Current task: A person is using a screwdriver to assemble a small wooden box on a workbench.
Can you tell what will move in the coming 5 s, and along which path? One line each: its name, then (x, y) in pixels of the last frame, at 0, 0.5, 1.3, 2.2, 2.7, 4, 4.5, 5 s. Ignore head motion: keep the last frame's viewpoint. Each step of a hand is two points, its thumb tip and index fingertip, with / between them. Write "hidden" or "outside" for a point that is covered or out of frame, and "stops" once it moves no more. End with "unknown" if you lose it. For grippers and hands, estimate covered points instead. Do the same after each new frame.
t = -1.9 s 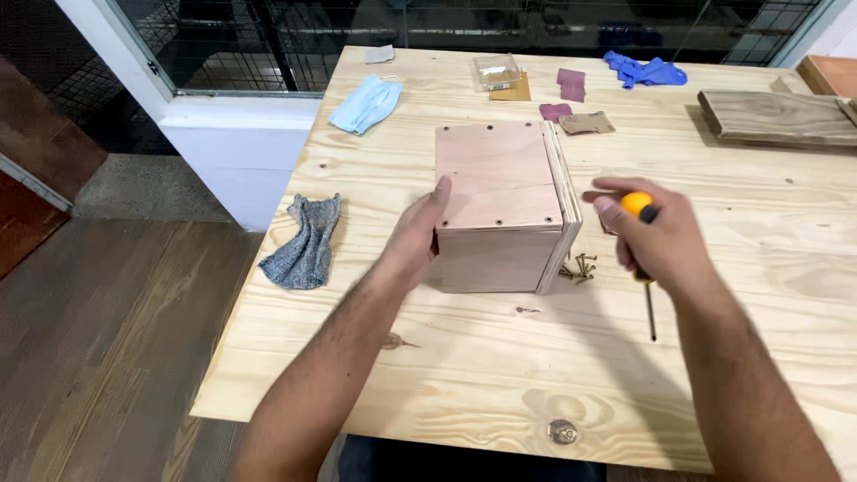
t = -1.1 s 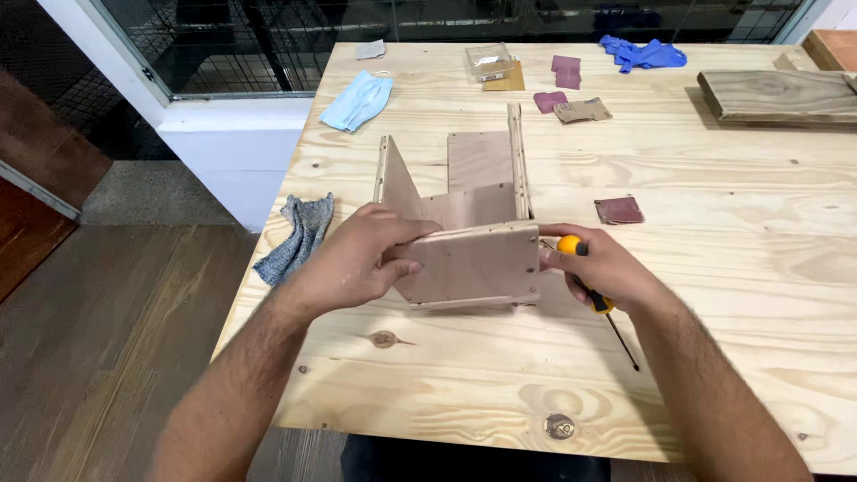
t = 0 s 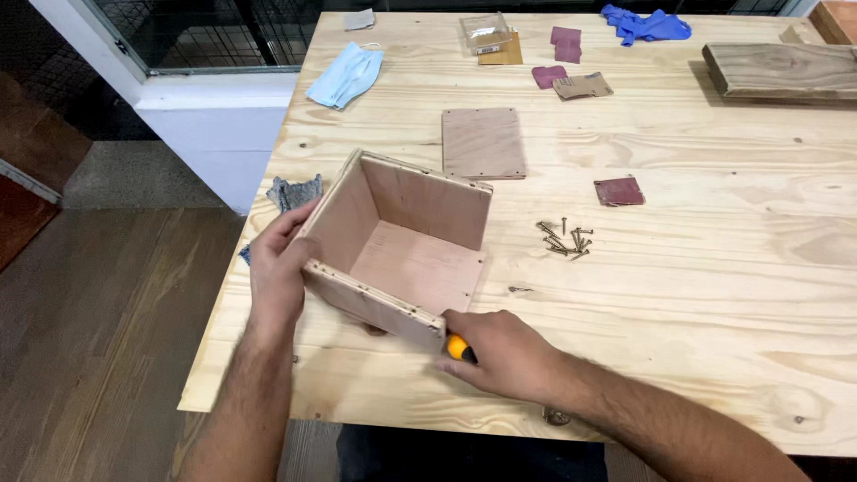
open plywood box: (399, 248) (400, 226) (392, 217) (424, 177) stops
plywood side panel: (483, 143) (483, 143) (483, 111) (536, 224) (482, 260) (456, 243) stops
yellow and black screwdriver: (463, 351) (537, 156) hidden (534, 336) (564, 325) (563, 276) (535, 235) (530, 235)
left hand: (315, 246)/(323, 202) (324, 163)/(321, 146) (322, 163)/(314, 139) (469, 287)/(456, 220) (428, 301)/(424, 299) (409, 278)/(386, 267) (415, 284)/(373, 235) (416, 282)/(378, 232)
right hand: (439, 362)/(452, 344) (508, 167)/(536, 156) (458, 141)/(510, 139) (558, 232)/(508, 258) (525, 258)/(541, 225) (512, 234)/(520, 221) (503, 239)/(516, 202) (502, 237)/(512, 224)

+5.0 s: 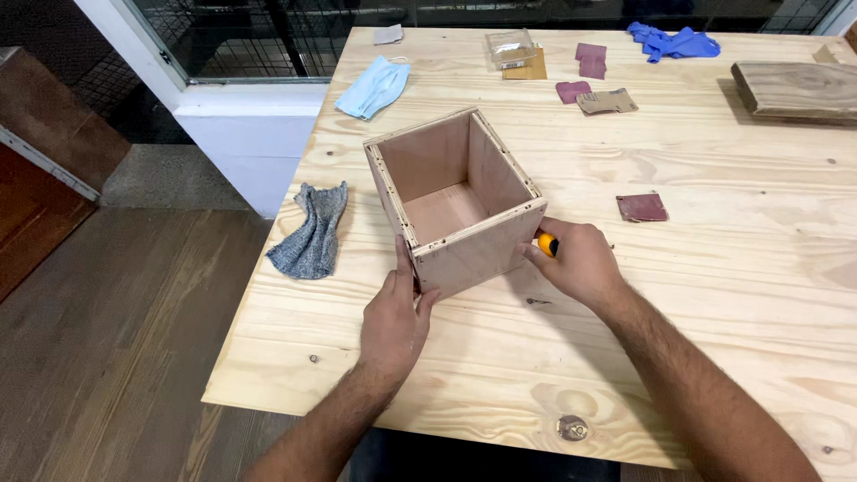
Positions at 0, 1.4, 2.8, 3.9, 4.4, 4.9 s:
yellow and black screwdriver: (552, 248) (562, 242) (587, 185) stops
left hand: (436, 289)/(401, 240) (541, 216)/(545, 186) (544, 203)/(546, 182) stops
right hand: (523, 249)/(533, 237) (536, 243)/(540, 218) (577, 225)/(580, 215) (563, 193)/(545, 225) (557, 195)/(551, 232) (559, 193)/(549, 218)

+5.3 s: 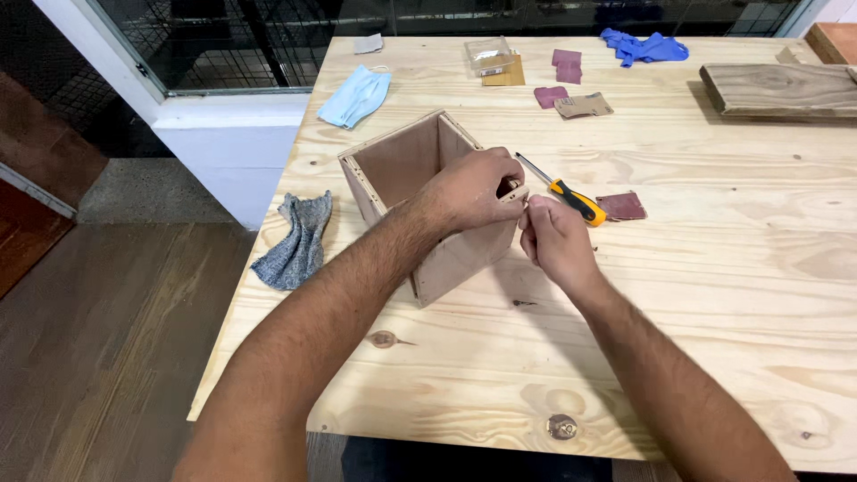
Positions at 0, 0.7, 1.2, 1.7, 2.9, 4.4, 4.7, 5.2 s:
open plywood box: (422, 189) (426, 219) (416, 231) stops
plywood side panel: (465, 254) (479, 248) (487, 248) stops
yellow and black screwdriver: (561, 189) (561, 189) (561, 189) (561, 194) (615, 202) (609, 210) (531, 240) (521, 248)
brass screw: (525, 202) (517, 183) stops
left hand: (525, 208)/(520, 189) (386, 158)/(377, 160) (521, 198)/(509, 172) (516, 201)/(517, 176) (508, 195)/(513, 186) (509, 194)/(514, 178) stops
right hand: (538, 205)/(522, 224) (487, 240)/(522, 190) (495, 241)/(507, 186) (574, 213)/(579, 192) (653, 214)/(650, 201) (591, 224)/(591, 201) (507, 237)/(511, 215) (497, 250)/(499, 233)

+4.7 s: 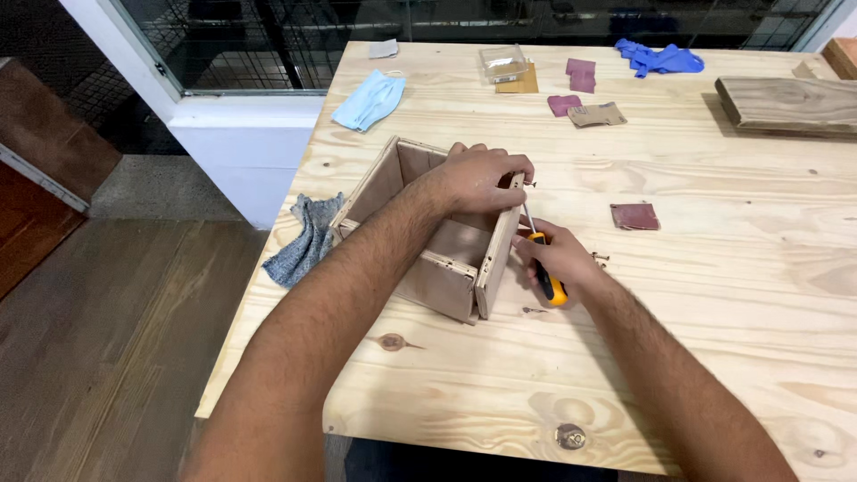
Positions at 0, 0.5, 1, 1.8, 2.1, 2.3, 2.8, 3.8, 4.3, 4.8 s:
yellow and black screwdriver: (540, 245) (529, 252) (523, 260) (536, 267) (604, 250) (617, 239) (611, 236) (611, 230) (608, 229) (625, 205)
right hand: (515, 241)/(520, 219) (505, 254)/(507, 237) (497, 273)/(504, 237) (517, 278)/(532, 243) (612, 255)/(593, 237) (612, 268)/(604, 214) (614, 254)/(600, 219) (620, 254)/(626, 228) (634, 232)/(643, 211) (672, 219)/(697, 193)

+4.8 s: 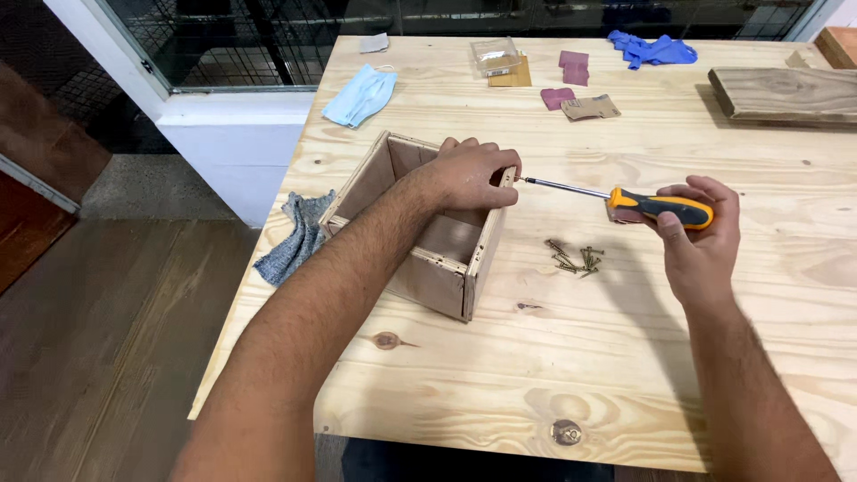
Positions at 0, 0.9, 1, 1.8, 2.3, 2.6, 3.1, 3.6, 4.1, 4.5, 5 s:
yellow and black screwdriver: (620, 198) (609, 202) (608, 205) (608, 190) (609, 189) (609, 191) (608, 188) (608, 189) (608, 186) (609, 183) (598, 183)
right hand: (667, 212)/(692, 184) (672, 210)/(660, 205) (676, 198)/(654, 208) (675, 192)/(664, 193) (672, 181)/(667, 192) (662, 197)/(666, 199) (668, 192)/(669, 184) (668, 180)/(666, 202) (661, 192)/(664, 184) (671, 178)/(666, 191) (663, 176)/(652, 191)

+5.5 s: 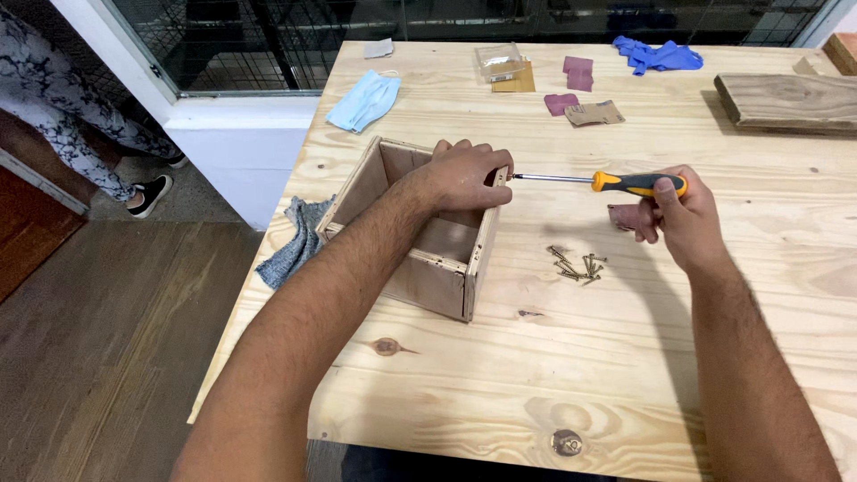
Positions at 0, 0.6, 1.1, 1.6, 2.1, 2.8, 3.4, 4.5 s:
right hand: (658, 179)/(651, 185) (665, 177)/(668, 164) (662, 174)/(658, 192) (658, 179)/(660, 186) (659, 185)/(657, 194) (667, 178)/(664, 179) (662, 175)/(649, 197) (669, 172)/(664, 205)

